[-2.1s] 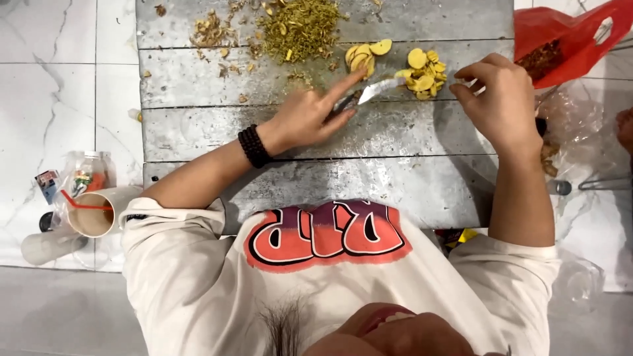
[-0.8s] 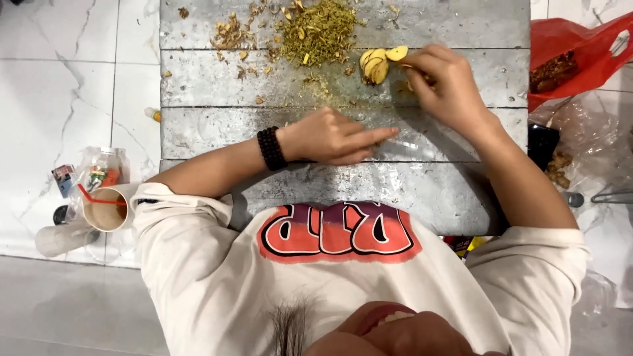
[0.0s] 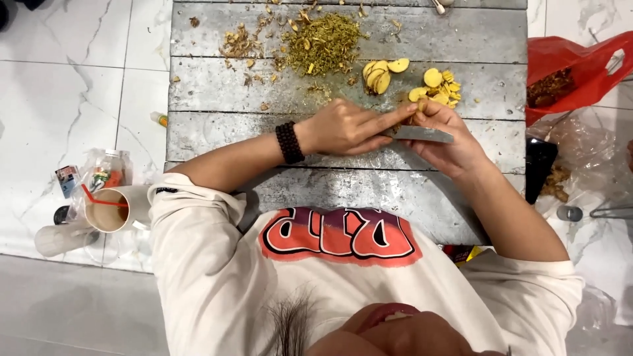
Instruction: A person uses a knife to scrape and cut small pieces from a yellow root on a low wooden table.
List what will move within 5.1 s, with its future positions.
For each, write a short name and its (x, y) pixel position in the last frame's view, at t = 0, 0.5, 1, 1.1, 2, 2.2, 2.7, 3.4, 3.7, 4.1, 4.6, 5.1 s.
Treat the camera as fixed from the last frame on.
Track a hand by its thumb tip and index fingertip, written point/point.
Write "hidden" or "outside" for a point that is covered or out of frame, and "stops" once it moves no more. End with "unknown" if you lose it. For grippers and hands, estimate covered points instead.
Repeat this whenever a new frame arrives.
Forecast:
knife with orange handle: (394, 132) (397, 134) (396, 136) (397, 135) (393, 136) (395, 138) (392, 139) (393, 138) (392, 139) (393, 141) (399, 146) (395, 134)
yellow root slice: (417, 111) (419, 115) (418, 114) (419, 113) (417, 117) (417, 118) (417, 122) (417, 127) (417, 128) (413, 128) (414, 135) (417, 122)
left hand: (389, 137)/(413, 109) (393, 138)/(417, 117) (389, 139)/(409, 121) (390, 139)/(409, 123) (390, 140)/(415, 113) (388, 142)/(414, 116) (385, 143)/(409, 124) (386, 143)/(406, 126) (382, 144)/(407, 129) (382, 143)/(414, 122) (385, 148)/(419, 130) (386, 139)/(417, 115)
right hand: (418, 115)/(418, 113) (420, 118)/(415, 121) (420, 121)/(416, 124) (420, 123)/(418, 126) (419, 123)/(420, 122) (418, 124)/(418, 124) (414, 127)/(414, 128) (412, 136)/(411, 131) (410, 145)/(408, 136) (413, 140)/(412, 134) (413, 147)/(412, 146) (420, 130)/(419, 119)

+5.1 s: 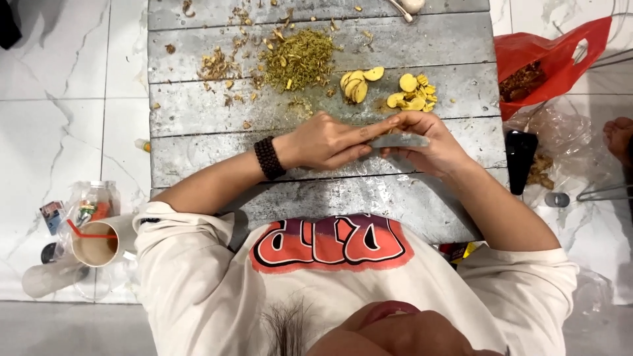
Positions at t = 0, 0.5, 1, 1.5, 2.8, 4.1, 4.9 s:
knife with orange handle: (373, 141) (373, 147) (375, 151) (371, 149) (377, 161) (371, 117) (360, 119)
yellow root slice: (395, 131) (394, 134) (395, 138) (392, 136) (402, 147) (395, 98) hidden
left hand: (365, 146)/(391, 123) (362, 151)/(390, 132) (363, 154)/(392, 137) (363, 152)/(392, 128) (367, 164)/(397, 149) (363, 125)/(388, 103) (358, 125)/(375, 84)
right hand: (398, 137)/(396, 128) (392, 149)/(390, 137) (397, 149)/(396, 143) (399, 140)/(395, 135) (398, 158)/(396, 153) (405, 107)/(401, 103) (373, 136)/(373, 113)

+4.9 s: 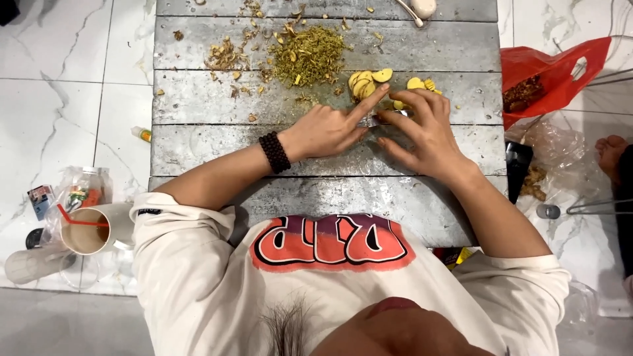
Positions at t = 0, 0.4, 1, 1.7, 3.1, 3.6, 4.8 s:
knife with orange handle: (368, 121) (366, 122) (368, 120) (346, 145) (340, 98) (352, 90) (343, 78)
yellow root slice: hidden hidden hidden hidden (377, 90) (376, 90) (399, 84)
left hand: (366, 126)/(386, 86) (366, 126)/(386, 86) (364, 124)/(383, 86) (328, 147)/(361, 119) (338, 105)/(351, 67) (365, 94)/(364, 34) (360, 79)/(352, 32)
right hand: (379, 138)/(381, 115) (369, 145)/(375, 113) (387, 128)/(387, 108) (403, 112)/(400, 102) (384, 104)/(382, 83) (382, 107)/(382, 83) (412, 78)/(403, 73)

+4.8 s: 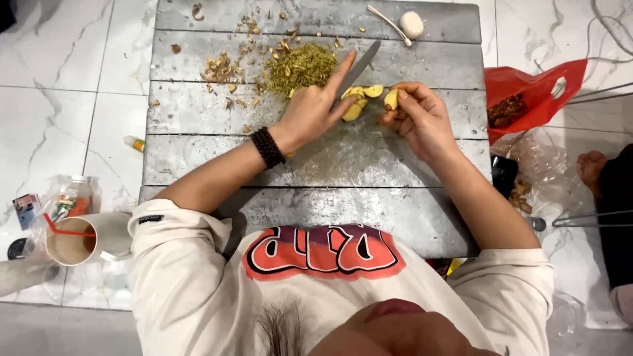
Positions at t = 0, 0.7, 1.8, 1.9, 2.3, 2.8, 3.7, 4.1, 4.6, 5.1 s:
knife with orange handle: (337, 93) (383, 140) (390, 150) (389, 150) (393, 147) (384, 150) (380, 156) stops
yellow root slice: (391, 100) (402, 124) (419, 122) (419, 122) (417, 124) (406, 132) (400, 142) (399, 146) (402, 144) (403, 142)
left hand: (354, 94)/(347, 51) (381, 147)/(401, 114) (381, 158)/(409, 126) (382, 158)/(410, 125) (382, 155)/(408, 127) (382, 156)/(409, 124) (374, 162)/(401, 133) stops
right hand: (403, 94)/(395, 89) (406, 134)/(405, 115) (404, 141)/(419, 127) (404, 140)/(418, 128) (404, 144)/(418, 126) (408, 136)/(410, 124) (404, 142)/(413, 131) stops

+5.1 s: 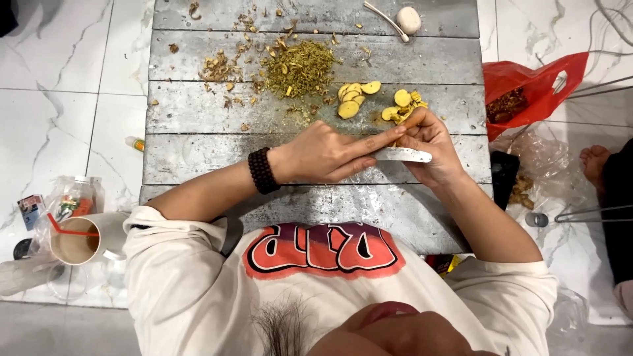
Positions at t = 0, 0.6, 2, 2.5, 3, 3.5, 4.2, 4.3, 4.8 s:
yellow root slice: (401, 138) (397, 136) (401, 144) (402, 144) (401, 137) (390, 142) stops
left hand: (370, 159)/(398, 130) (372, 159)/(398, 127) (374, 166)/(404, 138) (372, 167)/(404, 144) (373, 158)/(400, 134) (366, 158)/(391, 129) (361, 165)/(385, 135) (361, 165)/(384, 136) (360, 161)/(383, 140)
right hand: (401, 137)/(411, 129) (397, 137)/(406, 129) (394, 150)/(406, 136) (395, 148)/(404, 137) (394, 149)/(386, 138) (393, 144)/(392, 144) (386, 143)/(381, 146) (385, 143)/(382, 144) (378, 158)/(376, 150)

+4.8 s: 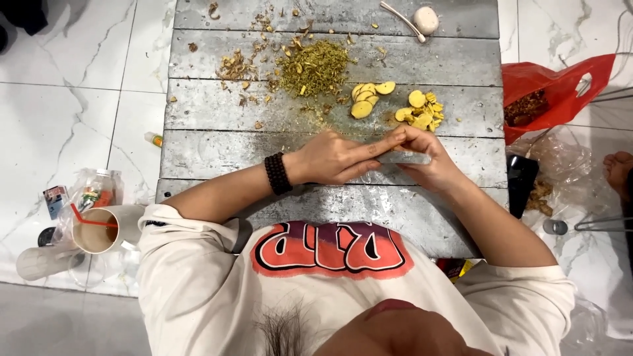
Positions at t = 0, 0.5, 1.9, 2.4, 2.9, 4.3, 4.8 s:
knife with orange handle: (380, 157) (385, 160) (381, 153) (381, 156) (379, 135) (361, 112) (380, 147)
yellow root slice: (400, 146) (402, 147) (396, 143) (396, 146) (392, 155) (389, 116) hidden
yellow root slice: (361, 110) (361, 110) (361, 110) (361, 110) (361, 110) hidden (394, 128)
left hand: (373, 163)/(396, 142) (377, 167)/(402, 151) (378, 160)/(397, 135) (375, 161)/(392, 147) (373, 141)/(396, 122) (370, 128)/(370, 119) (379, 152)/(395, 114)
right hand: (390, 159)/(389, 152) (398, 163)/(394, 157) (393, 153)/(390, 147) (396, 163)/(395, 153) (394, 159)/(391, 156) (388, 129)/(391, 110) (398, 128)/(400, 126)

